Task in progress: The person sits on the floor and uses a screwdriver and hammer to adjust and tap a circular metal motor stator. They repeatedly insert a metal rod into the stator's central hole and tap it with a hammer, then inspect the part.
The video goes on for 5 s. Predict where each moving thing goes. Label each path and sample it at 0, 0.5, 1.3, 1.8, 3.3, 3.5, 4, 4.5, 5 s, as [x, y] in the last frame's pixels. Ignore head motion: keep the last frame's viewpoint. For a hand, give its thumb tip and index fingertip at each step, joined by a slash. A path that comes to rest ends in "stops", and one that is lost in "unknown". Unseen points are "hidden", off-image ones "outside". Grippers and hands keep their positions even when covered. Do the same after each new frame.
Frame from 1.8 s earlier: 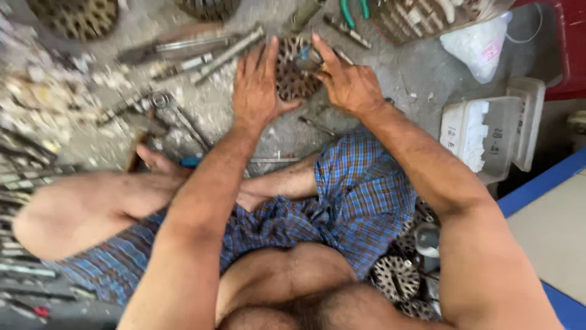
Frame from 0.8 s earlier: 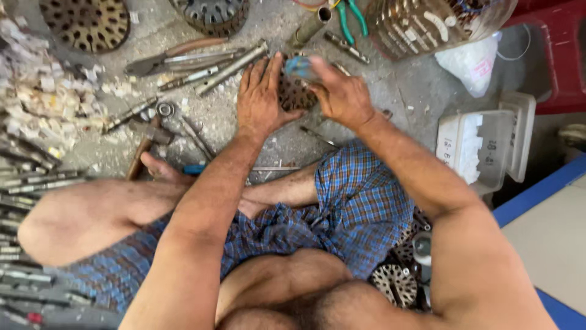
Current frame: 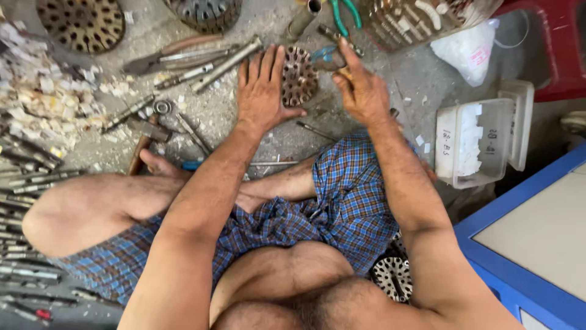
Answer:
rusty brown slotted stator: [295, 76] [287, 76] [285, 81] [273, 79] [275, 77] [280, 70] outside outside outside
blue-headed hammer with wooden handle: [346, 75] [357, 71] [320, 92] [351, 86] [363, 87] stops
hollow steel shaft: [128, 113] [128, 113] [128, 113] [128, 113] [110, 103] [100, 100] [86, 76] [57, 43] outside
left hand: [302, 116]/[276, 48] [275, 63]/[278, 72] [284, 116]/[261, 58] [278, 118]/[254, 69] [97, 124]/[83, 108] [92, 121]/[72, 101] [105, 89]/[93, 71] [88, 56]/[84, 44] outside
right hand: [333, 75]/[348, 39] [341, 71]/[364, 42] [301, 96]/[294, 66] [336, 82]/[333, 48] [273, 107]/[286, 55] [273, 104]/[290, 49] [272, 32]/outside [268, 32]/outside [260, 47]/outside

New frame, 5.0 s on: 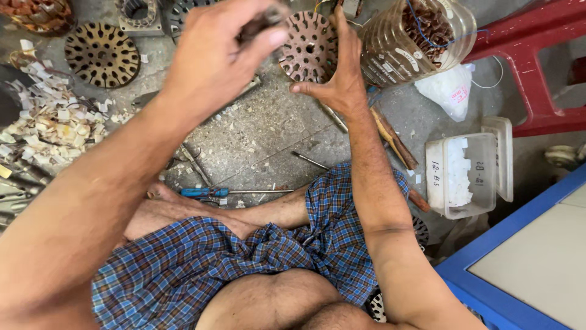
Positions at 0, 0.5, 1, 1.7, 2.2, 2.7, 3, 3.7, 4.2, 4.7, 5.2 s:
rusty brown slotted stator: [308, 48] [304, 44] [305, 46] [309, 44] [307, 43] [312, 38] [309, 43] [336, 64] [355, 224] [360, 281] [373, 296]
blue-headed hammer with wooden handle: [385, 130] [385, 130] [374, 117] [388, 81] [395, 19] [381, 18] [376, 17] [381, 145] stops
hollow steel shaft: [262, 23] [300, 14] [308, 6] [309, 13] [308, 12] [313, 11] [312, 12] [298, 27] [325, 208] [334, 258] [345, 273]
left hand: [281, 36]/[274, 17] [321, 7]/outside [320, 21]/[311, 4] [317, 30]/outside [315, 30]/[319, 5] [316, 30]/[321, 5] [312, 32]/[313, 10] [328, 44]/[322, 21] [288, 146]/[302, 204] [307, 207]/[301, 263] [344, 225]/[324, 273]
right hand: [290, 97]/[341, 13] [347, 97]/[365, 45] [368, 133]/[376, 102] [386, 97]/[393, 70] [382, 20]/[385, 6] unknown

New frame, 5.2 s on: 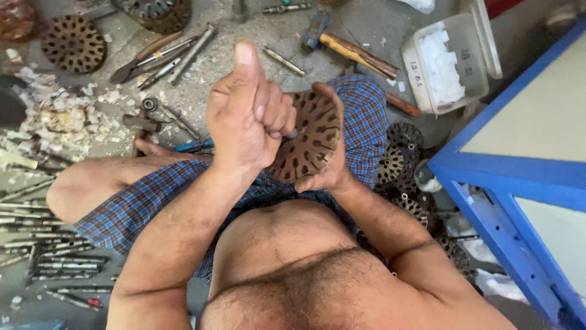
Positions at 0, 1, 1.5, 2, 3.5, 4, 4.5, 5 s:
rusty brown slotted stator: [305, 136] [432, 169] [528, 229] [517, 266] hidden hidden hidden hidden
hollow steel shaft: [290, 133] [459, 177] [563, 224] hidden hidden hidden hidden hidden
silver-grey slotted stator: hidden hidden hidden hidden hidden hidden outside [213, 43]
left hand: [231, 54]/[249, 114] [326, 200]/[332, 168] unknown
right hand: [290, 190]/[326, 89] [435, 183]/[453, 171] [543, 240]/[553, 223] [525, 223]/[544, 223] unknown

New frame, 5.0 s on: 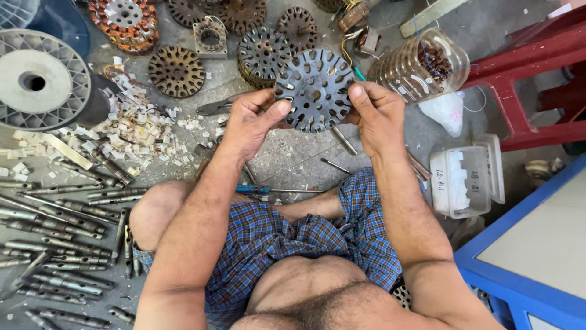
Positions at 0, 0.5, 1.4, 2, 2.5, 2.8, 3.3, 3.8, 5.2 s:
silver-grey slotted stator: [315, 90] [310, 94] [302, 101] [297, 97] [299, 97] [296, 93] [296, 95] [294, 96] [300, 108]
left hand: [284, 107]/[290, 96] [279, 108]/[281, 95] [280, 106]/[288, 90] [292, 128]/[276, 84] [293, 130]/[279, 84] [290, 128]/[276, 83] [290, 129]/[276, 85] [289, 130]/[275, 85] [293, 139]/[285, 93]
right hand: [356, 89]/[346, 90] [338, 119]/[345, 92] [327, 127]/[322, 121] [330, 138]/[310, 126] [320, 137]/[299, 124] [325, 144]/[302, 126] [332, 143]/[311, 117] [337, 144]/[317, 114] [344, 126]/[323, 98]

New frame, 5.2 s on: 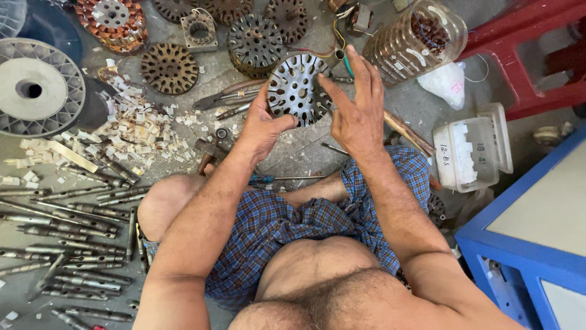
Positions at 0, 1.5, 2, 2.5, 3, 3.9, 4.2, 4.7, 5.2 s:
silver-grey slotted stator: [299, 90] [306, 93] [306, 96] [308, 121] [285, 145] [276, 132] [281, 133] [277, 131] [257, 117]
blue-handled screwdriver: [276, 179] [276, 179] [276, 179] [276, 179] [276, 179] [276, 179] [276, 179] [282, 178] [325, 106]
thin dark metal rod: [335, 148] [335, 148] [335, 148] [335, 148] [335, 148] [320, 140] [323, 119] [334, 133] [334, 133]
left hand: [295, 122]/[284, 76] [301, 124]/[291, 81] [300, 126]/[289, 79] [285, 107]/[288, 101] [265, 126]/[267, 126] [253, 119]/[251, 122] [259, 119]/[267, 122] [258, 120]/[264, 112] [227, 113]/[240, 101]
right hand: [345, 104]/[321, 76] [329, 98]/[303, 78] [330, 101]/[322, 71] [304, 133]/[312, 100] [287, 157]/[283, 135] [331, 142]/[331, 135] [323, 128]/[324, 115] [290, 177]/[286, 172] [323, 124]/[319, 121]

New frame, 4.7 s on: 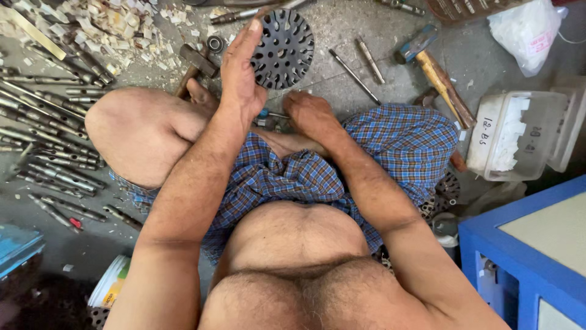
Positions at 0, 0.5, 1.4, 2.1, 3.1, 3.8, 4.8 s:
silver-grey slotted stator: [279, 50] [254, 23] [257, 25] [290, 45] [293, 50] [288, 48] [229, 35]
blue-handled screwdriver: [271, 115] [348, 20] [310, 102] [390, 69] [382, 61] [455, 47] [305, 63]
left hand: [253, 28]/[265, 18] [209, 9]/outside [211, 12]/[234, 2] [257, 15]/[275, 4] [263, 19]/[285, 11] [253, 19]/[266, 16] [172, 9]/[214, 5]
right hand: [292, 113]/[289, 107] [345, 52]/[341, 46] [280, 83]/[282, 78] [333, 50]/[339, 42] [330, 48]/[333, 38] [379, 47]/[393, 32] [317, 83]/[319, 77]

